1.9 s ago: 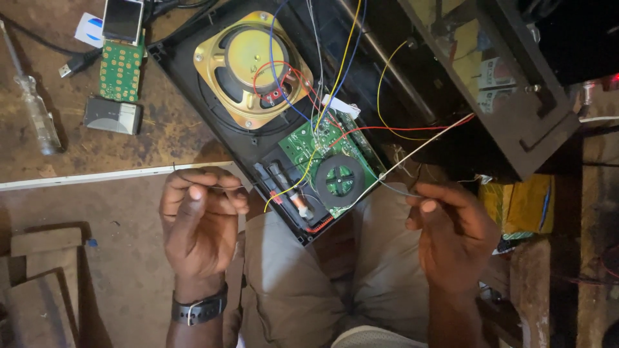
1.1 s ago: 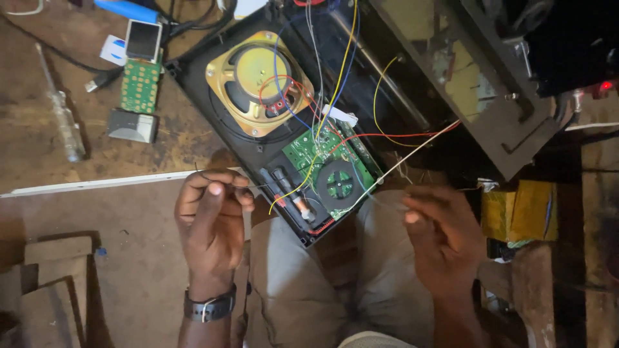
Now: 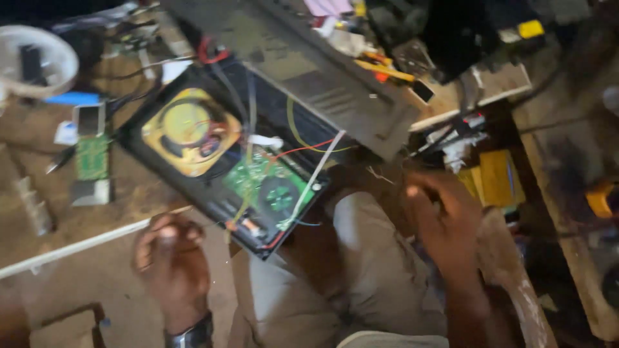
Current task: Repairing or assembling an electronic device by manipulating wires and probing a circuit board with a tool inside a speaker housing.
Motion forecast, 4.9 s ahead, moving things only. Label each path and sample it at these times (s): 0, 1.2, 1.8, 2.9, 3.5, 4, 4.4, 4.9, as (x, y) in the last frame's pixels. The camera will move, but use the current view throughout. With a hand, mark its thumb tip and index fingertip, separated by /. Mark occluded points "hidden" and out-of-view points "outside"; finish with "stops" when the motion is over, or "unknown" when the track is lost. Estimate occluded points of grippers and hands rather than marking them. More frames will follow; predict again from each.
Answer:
yellow and black screwdriver: hidden hidden (389, 77) (545, 124) (293, 198) stops
thin black wire: hidden (186, 228) (192, 226) hidden (209, 221) stops
left hand: (171, 233)/(169, 228) (131, 253)/(134, 229) (149, 246)/(142, 228) (176, 222)/(181, 218) (183, 214)/(191, 206) (187, 214)/(193, 207) stops
right hand: (414, 190)/(410, 179) (393, 84)/(402, 80) (396, 91)/(400, 78) (538, 139)/(532, 139) (304, 206)/(295, 186) (304, 206)/(295, 188) (311, 207)/(298, 190) (299, 208)/(303, 186)

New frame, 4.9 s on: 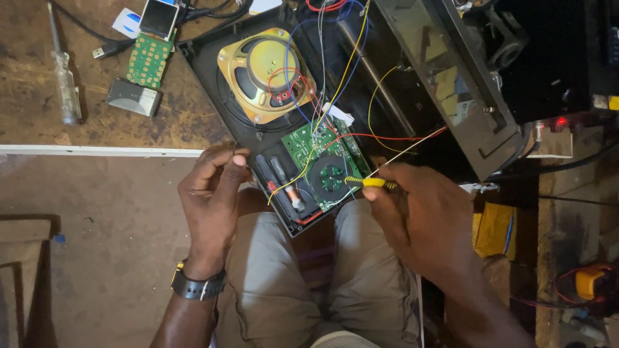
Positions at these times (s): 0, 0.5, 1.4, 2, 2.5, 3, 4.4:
yellow and black screwdriver: (373, 183) (364, 185) (369, 180) (373, 177) (379, 183) (371, 210) hidden
left hand: (241, 157)/(248, 157) (242, 158)/(249, 157) (240, 156)/(248, 156) (235, 155)/(241, 151) (208, 157)/(194, 144) (319, 203)/(303, 185) (291, 189)/(290, 188)
right hand: (375, 193)/(383, 172) (369, 200)/(368, 181) (369, 194)/(369, 170) (367, 189)/(376, 168) (383, 195)/(381, 177) (377, 226)/(381, 214) (325, 209)/(342, 168)

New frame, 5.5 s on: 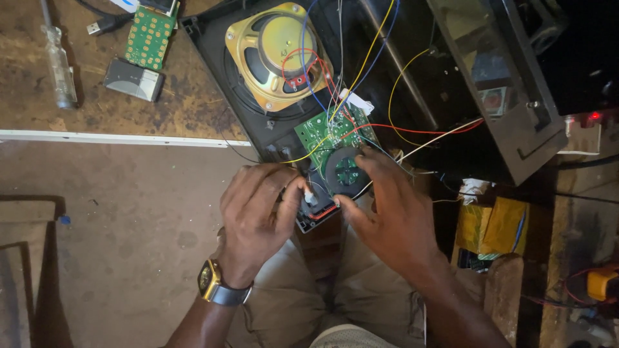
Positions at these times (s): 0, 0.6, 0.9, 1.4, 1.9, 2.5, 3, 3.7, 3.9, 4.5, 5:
yellow and black screwdriver: hidden hidden hidden hidden (406, 228) (417, 219) (415, 219) (417, 225) (420, 225) (419, 223) (414, 220)
black plastic tuning wheel: (347, 171) (351, 169) (351, 168) (369, 171) (389, 190) (404, 176) (403, 175) (406, 182) (411, 183) (411, 183) (405, 181)
left hand: (300, 181)/(297, 177) (299, 179)/(296, 175) (299, 179)/(296, 175) (295, 179)/(293, 176) (297, 179)/(292, 176) (296, 179)/(294, 176) (296, 179)/(293, 177) (293, 177)/(295, 172) (290, 177)/(290, 170) (287, 176)/(283, 170) (294, 187)/(295, 179)
right hand: (340, 198)/(360, 161) (342, 199)/(365, 158) (347, 199)/(365, 156) (375, 203)/(375, 161) (425, 204)/(387, 176) (428, 199)/(402, 174) (426, 196)/(401, 173) (424, 210)/(403, 182) (431, 212)/(409, 186) stops

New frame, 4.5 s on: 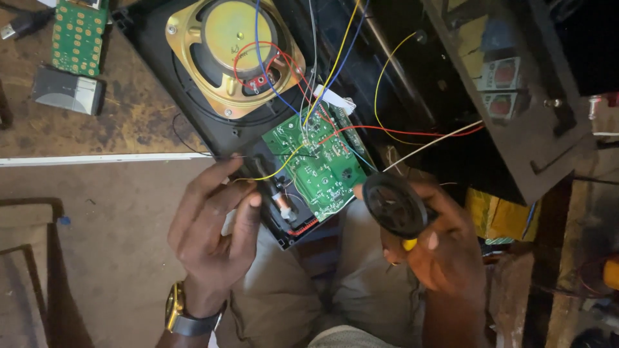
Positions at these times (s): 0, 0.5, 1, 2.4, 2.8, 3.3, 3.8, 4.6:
black plastic tuning wheel: (396, 205) (391, 206) (390, 210) (391, 231) (395, 221) (407, 218) (415, 222) (418, 220)
thin black wire: (209, 155) (209, 155) (231, 179) (281, 175) (244, 176) (247, 147) (232, 203) (230, 195)
left hand: (252, 196)/(249, 187) (258, 211)/(262, 199) (238, 198)/(251, 198) (237, 180)/(252, 180) (200, 212)/(218, 205) (183, 216)/(208, 216) (179, 223)/(192, 210) (174, 205)/(189, 197)
right hand: (424, 237)/(399, 196) (423, 236)/(396, 192) (412, 246)/(398, 195) (397, 267)/(385, 202) (404, 243)/(393, 192) (420, 237)/(394, 190) (417, 249)/(426, 187) (429, 249)/(419, 193)

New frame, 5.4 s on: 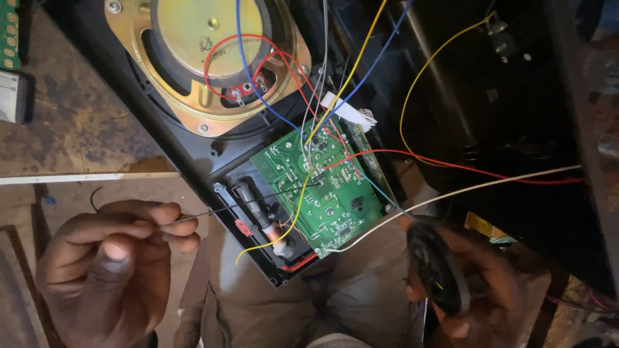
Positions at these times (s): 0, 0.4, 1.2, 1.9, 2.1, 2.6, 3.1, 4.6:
black plastic tuning wheel: (437, 268) (443, 269) (448, 270) (439, 269) (438, 268) (429, 269) (425, 271) (424, 270)
thin black wire: (203, 215) (208, 224) stops
right hand: (457, 323)/(434, 220) (454, 315)/(450, 230) (463, 320)/(458, 230) (450, 309)/(442, 235) (455, 317)/(442, 234) (443, 306)/(420, 227) (446, 320)/(424, 236) (442, 319)/(419, 228)

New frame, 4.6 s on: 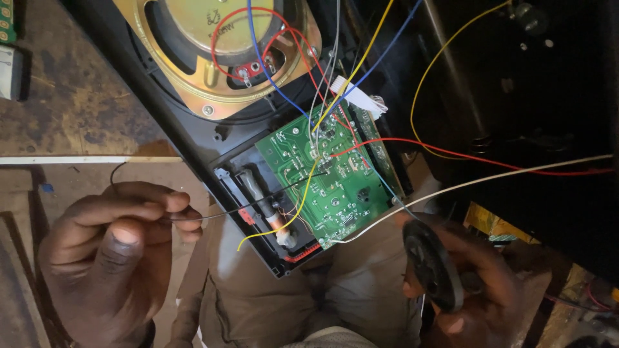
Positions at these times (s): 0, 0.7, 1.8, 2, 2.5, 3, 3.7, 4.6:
yellow and black screwdriver: hidden hidden outside outside (502, 319) hidden hidden hidden
black plastic tuning wheel: (432, 264) (427, 258) outside outside (456, 264) (327, 279) (359, 270) (379, 248)
thin black wire: (213, 216) (211, 219) (201, 225) (201, 232) hidden hidden (219, 238) (222, 249)
thin teal wire: (386, 185) (386, 188) (385, 314) (385, 314) (377, 257) (369, 198) (378, 198) (387, 175)
left hand: (127, 232)/(151, 216) (137, 229)/(155, 217) (109, 208)/(162, 202) (100, 208)/(166, 195) (132, 209)/(169, 193) (184, 215)/(199, 191) (192, 219)/(204, 195) (187, 230)/(205, 202)
right hand: (451, 314)/(427, 222) (441, 317)/(422, 222) outside outside/(594, 275) (472, 335)/(462, 220) (434, 257)/(383, 200) (368, 278)/(364, 233) (415, 291)/(389, 229)

